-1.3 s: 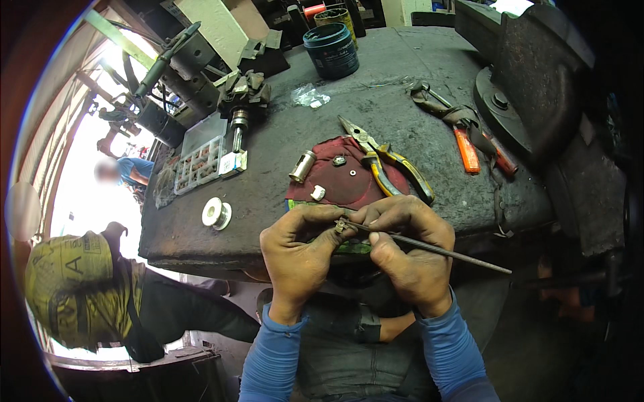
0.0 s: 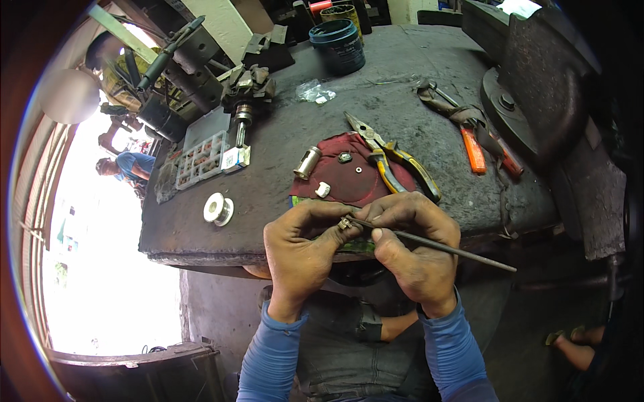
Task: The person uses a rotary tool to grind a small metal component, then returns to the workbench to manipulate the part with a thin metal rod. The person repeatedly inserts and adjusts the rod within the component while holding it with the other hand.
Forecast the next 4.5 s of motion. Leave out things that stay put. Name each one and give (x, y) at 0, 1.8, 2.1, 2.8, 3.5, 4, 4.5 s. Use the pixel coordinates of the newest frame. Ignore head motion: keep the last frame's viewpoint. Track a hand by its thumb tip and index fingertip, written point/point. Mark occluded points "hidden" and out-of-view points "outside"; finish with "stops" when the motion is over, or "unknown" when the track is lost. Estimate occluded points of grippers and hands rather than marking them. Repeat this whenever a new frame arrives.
thin metal rod (needle file): (433, 244) (447, 227) (448, 232) (435, 247) (434, 248) stops
small brass-coloured metal component: (344, 224) (371, 216) (370, 214) (350, 227) (348, 222) (350, 223) (354, 218)
left hand: (354, 225)/(347, 209) (368, 218)/(361, 205) (366, 218)/(360, 204) (357, 224)/(352, 213) (354, 220)/(350, 211) (354, 220)/(350, 207) (358, 222)/(350, 204)
right hand: (379, 237)/(378, 226) (402, 218)/(398, 210) (398, 218)/(396, 208) (374, 238)/(375, 227) (375, 237)/(376, 226) (379, 238)/(380, 227) (380, 235)/(382, 226)

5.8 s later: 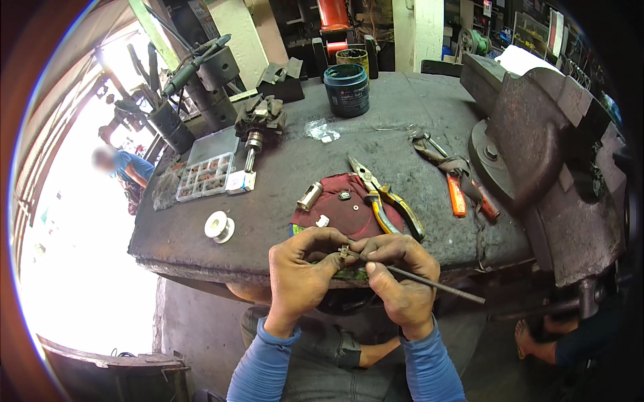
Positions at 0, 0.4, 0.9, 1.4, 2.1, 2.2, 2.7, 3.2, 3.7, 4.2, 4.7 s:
thin metal rod (needle file): (417, 277) (418, 279) (418, 276) (420, 275) (426, 275) (426, 280) (425, 283) (426, 279) (428, 269) (427, 273) (424, 274)

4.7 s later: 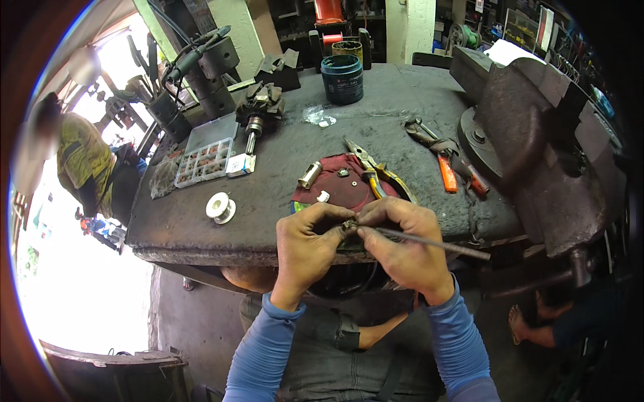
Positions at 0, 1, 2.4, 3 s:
thin metal rod (needle file): (423, 240) (428, 173) stops
small brass-coloured metal component: (348, 226) hidden (339, 190) (339, 190)
left hand: (350, 226)/(350, 214) (343, 206)/(338, 186) (255, 308)/(252, 310) (257, 321)/(250, 322)
right hand: (368, 234)/(367, 224) (436, 184)/(446, 163) (441, 346)/(462, 327) (532, 321)/(531, 291)

